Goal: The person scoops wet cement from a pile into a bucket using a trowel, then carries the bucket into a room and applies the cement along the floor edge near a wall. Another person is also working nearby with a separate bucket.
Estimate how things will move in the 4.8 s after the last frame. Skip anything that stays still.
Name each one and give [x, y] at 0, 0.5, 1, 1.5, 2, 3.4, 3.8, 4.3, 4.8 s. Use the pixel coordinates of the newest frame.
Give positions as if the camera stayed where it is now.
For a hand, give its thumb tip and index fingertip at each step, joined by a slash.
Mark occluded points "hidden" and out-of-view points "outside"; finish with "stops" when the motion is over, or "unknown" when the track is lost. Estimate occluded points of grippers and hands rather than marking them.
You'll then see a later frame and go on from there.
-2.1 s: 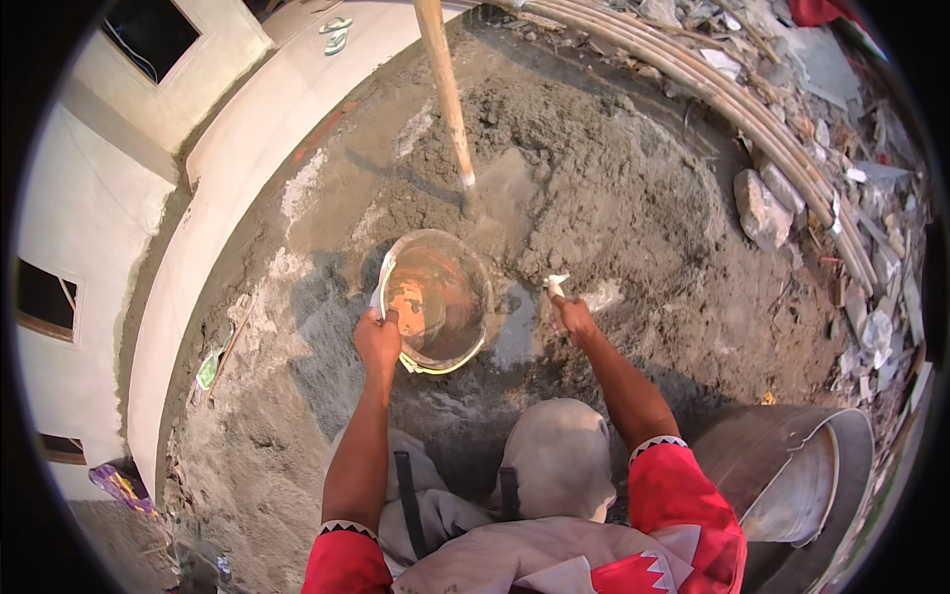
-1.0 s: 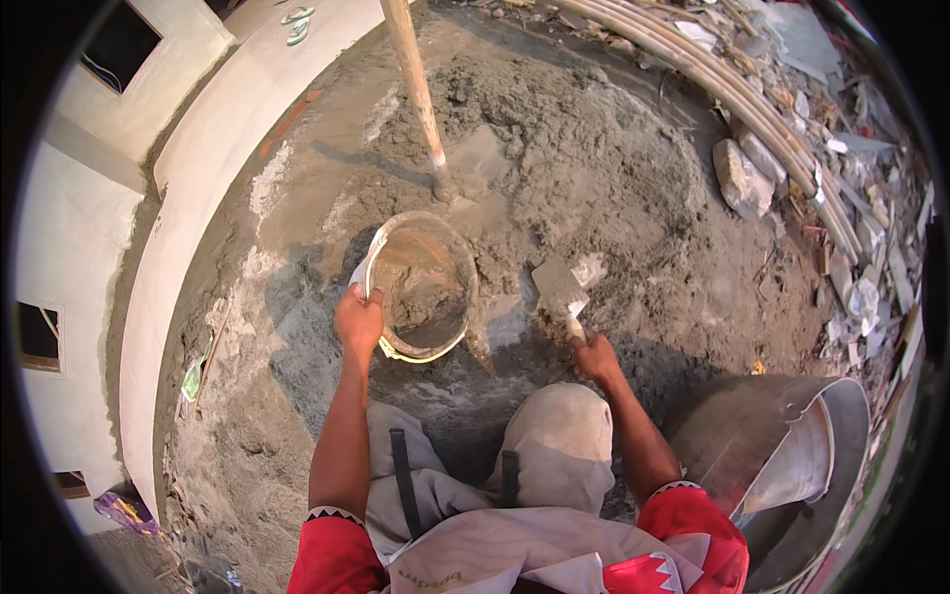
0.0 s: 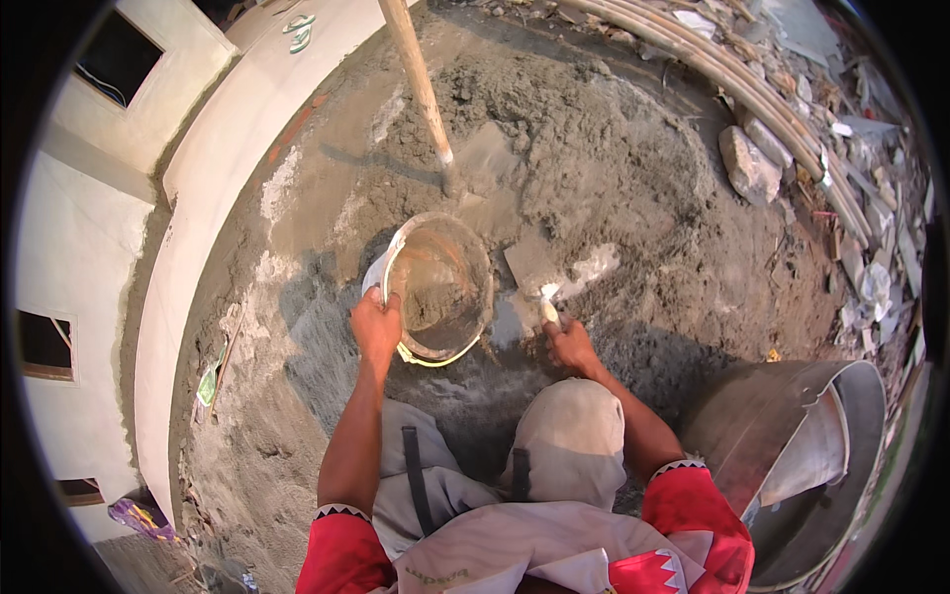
white plastic bucket with yellow-green handle: [435, 288] [410, 279] [404, 278] [425, 283] [425, 275] [430, 270] [424, 274] stops
square-bladed trowel: [539, 281] [509, 280] [499, 277] [600, 258] [557, 257] [530, 258] [582, 275] [571, 257] [554, 242]
left hand: [394, 297]/[387, 294] [411, 314]/[395, 287] [422, 321]/[411, 306] [378, 296]/[368, 310] [382, 281]/[375, 288] [386, 266]/[374, 268] [380, 275]/[372, 282] [380, 274]/[372, 281] [375, 270]/[365, 277]
right hand: [544, 323]/[550, 324] [516, 306]/[516, 315] [502, 306]/[503, 314] [585, 295]/[595, 294] [557, 286]/[554, 289] [536, 305]/[543, 287] [575, 306]/[587, 300] [567, 293]/[577, 282] [566, 282]/[571, 267]

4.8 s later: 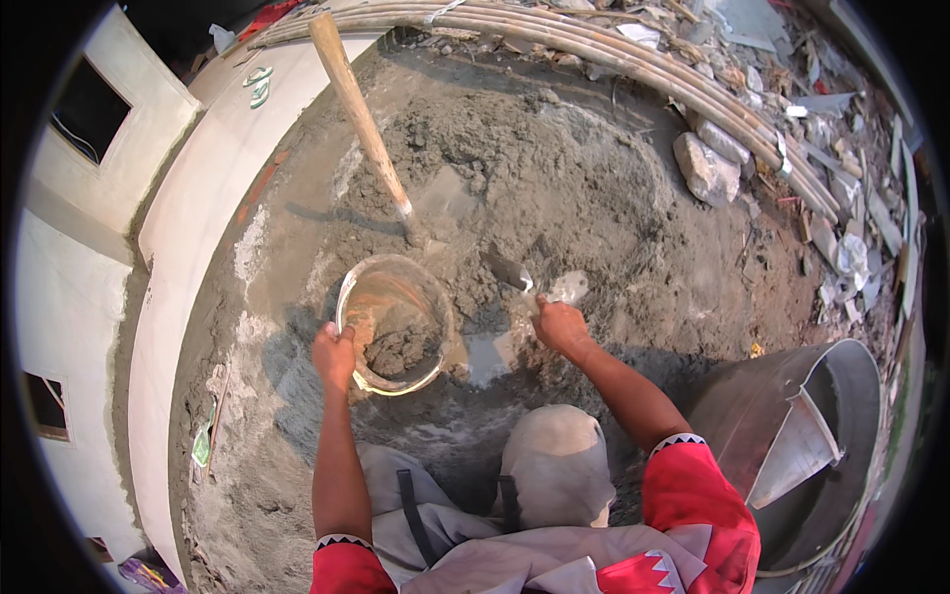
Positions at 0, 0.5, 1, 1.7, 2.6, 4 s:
square-bladed trowel: [520, 279] [560, 313] [516, 316] [436, 323] [567, 272] [414, 298]
left hand: [348, 327]/[340, 334] [350, 327]/[343, 333] [351, 334]/[343, 337] [373, 342]/[357, 327] [348, 333]/[344, 337] [371, 330]/[358, 325]
right hand: [535, 316]/[539, 301] [563, 349]/[564, 359] [527, 346]/[526, 350] [473, 358]/[467, 333] [569, 310]/[579, 306] [446, 324]/[442, 303]

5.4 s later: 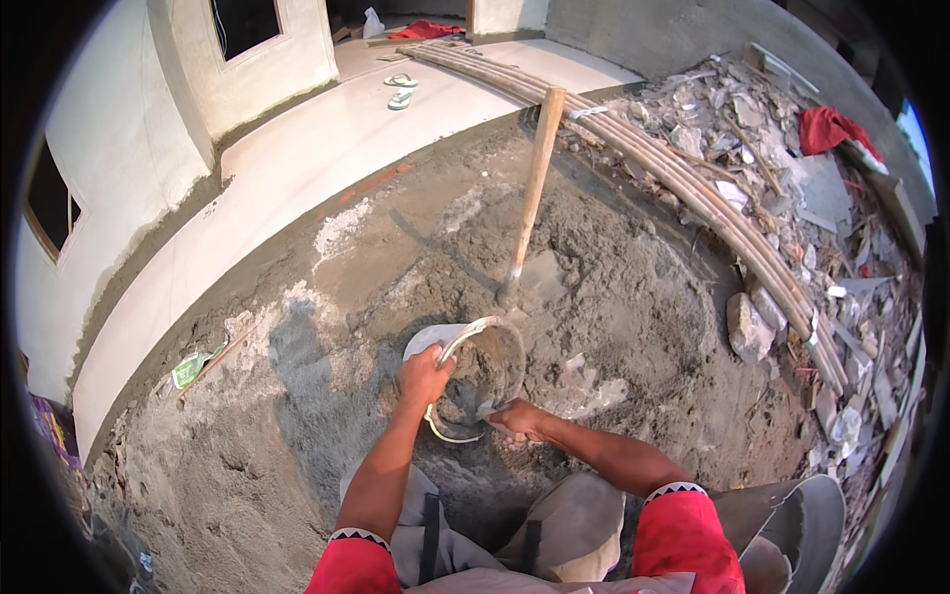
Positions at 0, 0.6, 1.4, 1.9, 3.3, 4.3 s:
square-bladed trowel: [481, 410] [468, 395] [509, 380] [524, 380] [541, 368] [598, 392]
left hand: [453, 359]/[439, 344] [453, 355]/[440, 342] [447, 359]/[435, 354] [454, 348]/[437, 346] [444, 346]/[428, 346] [435, 346]/[422, 350]
right hand: [488, 418]/[491, 427] [495, 423]/[489, 400] [516, 401]/[526, 399] [555, 390]/[552, 369] [565, 419]/[571, 392] [591, 404]/[593, 411]

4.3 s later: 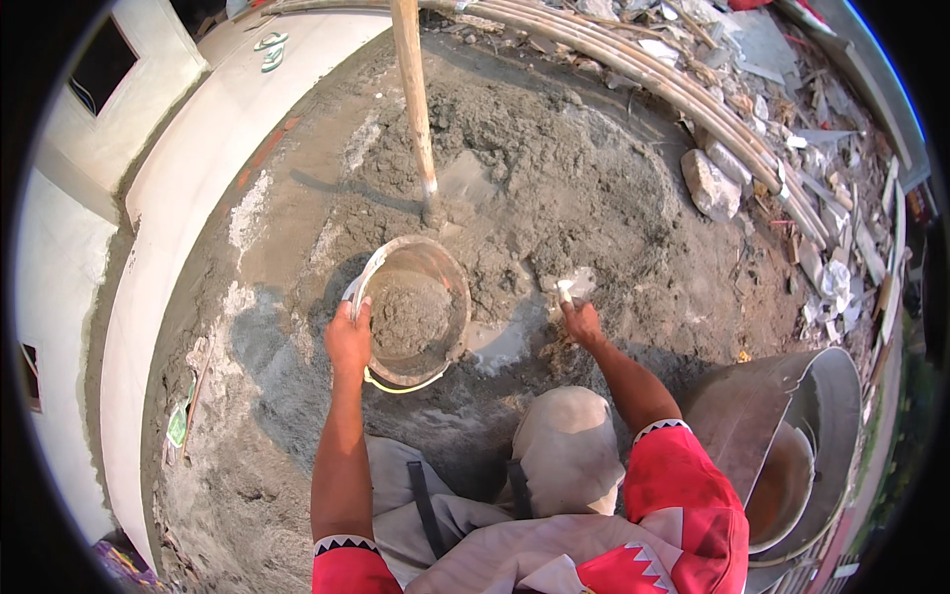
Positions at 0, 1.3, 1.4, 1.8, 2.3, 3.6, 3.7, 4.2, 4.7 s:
white plastic bucket with yellow-green handle: [411, 310] [372, 365] [339, 408] [264, 591] outside [118, 210] [131, 181] [159, 125] [174, 99]
square-bladed trowel: [564, 287] [687, 409] [698, 441] [717, 397] [378, 293] [326, 3] [346, 9] [372, 126] outside
left hand: [367, 301]/[357, 309] [328, 402]/[324, 402] [304, 454]/[304, 457] outside outside [109, 248]/[110, 249] [120, 215]/[120, 217] [144, 149]/[146, 154] [163, 115]/[162, 126]
right hand: [561, 302]/[565, 307] [695, 452]/[703, 446] [710, 478]/[715, 475] [726, 448]/[730, 440] [414, 428]/[466, 362] [315, 13]/[339, 16] [326, 28]/[352, 27] [339, 134]/[359, 157] outside

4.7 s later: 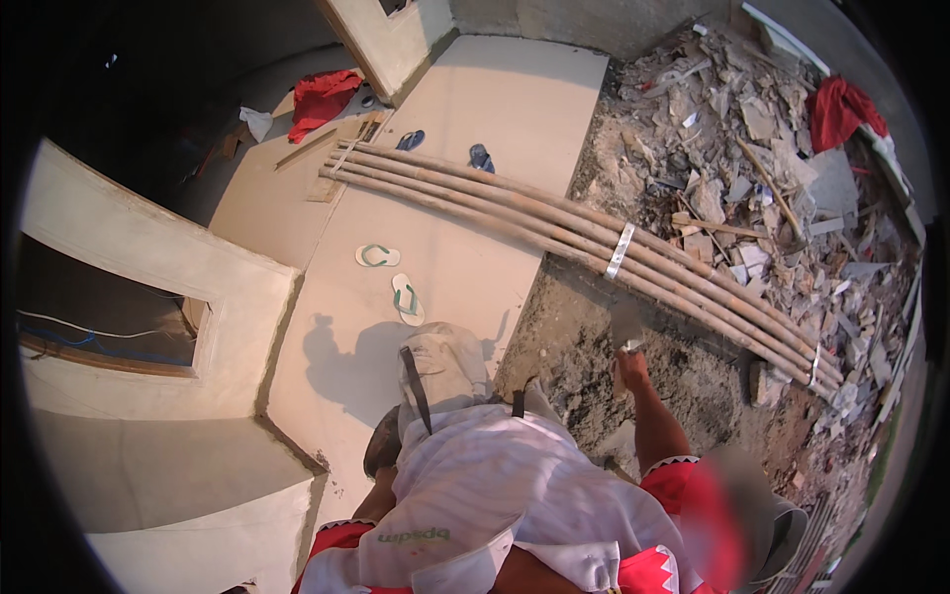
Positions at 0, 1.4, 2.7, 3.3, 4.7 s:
white plastic bucket with yellow-green handle: [384, 443] [329, 276] [308, 215] [277, 197] [206, 221]
square-bladed trowel: [628, 333] [496, 133] [384, 79] [329, 84] [260, 124]
left hand: [406, 477]/[402, 476] [349, 282]/[349, 290] [330, 203]/[332, 211] [298, 176]/[303, 186] [213, 210]/[214, 220]
right hand: [616, 352]/[617, 360] [496, 146]/[505, 150] [386, 81]/[394, 81] [334, 84]/[337, 86] [260, 126]/[264, 125]

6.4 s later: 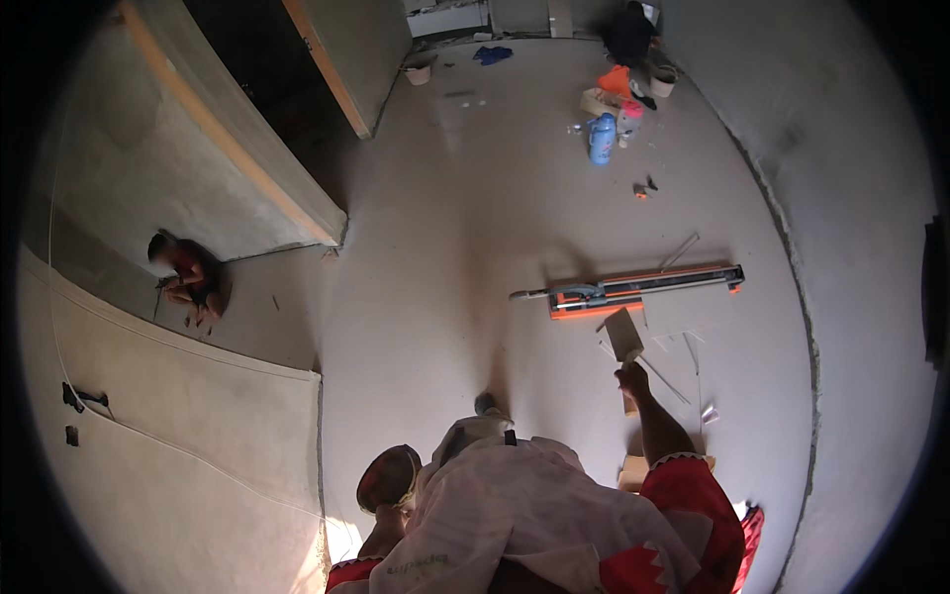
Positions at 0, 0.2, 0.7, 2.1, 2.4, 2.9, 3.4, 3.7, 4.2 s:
white plastic bucket with yellow-green handle: [389, 480] [373, 428] [362, 301] [523, 142] [577, 146] [625, 133] [655, 123] [662, 123] [670, 125]
square-bladed trowel: [626, 345] [602, 383] [589, 271] [683, 218] [718, 224] [722, 215] [766, 159] [768, 148] [758, 127]
left hand: [411, 514]/[401, 508] [394, 467]/[386, 467] [361, 339]/[355, 332] [503, 153]/[499, 148] [556, 152]/[550, 149] [610, 140]/[609, 140] [648, 131]/[645, 130] [661, 133]/[658, 135] [678, 133]/[673, 135]
right hand: [619, 387]/[619, 378] [593, 408]/[594, 408] [577, 289]/[578, 291] [660, 218]/[665, 228] [699, 227]/[702, 237] [704, 205]/[707, 219] [758, 161]/[758, 165] [767, 154]/[767, 158] [762, 131]/[764, 137]

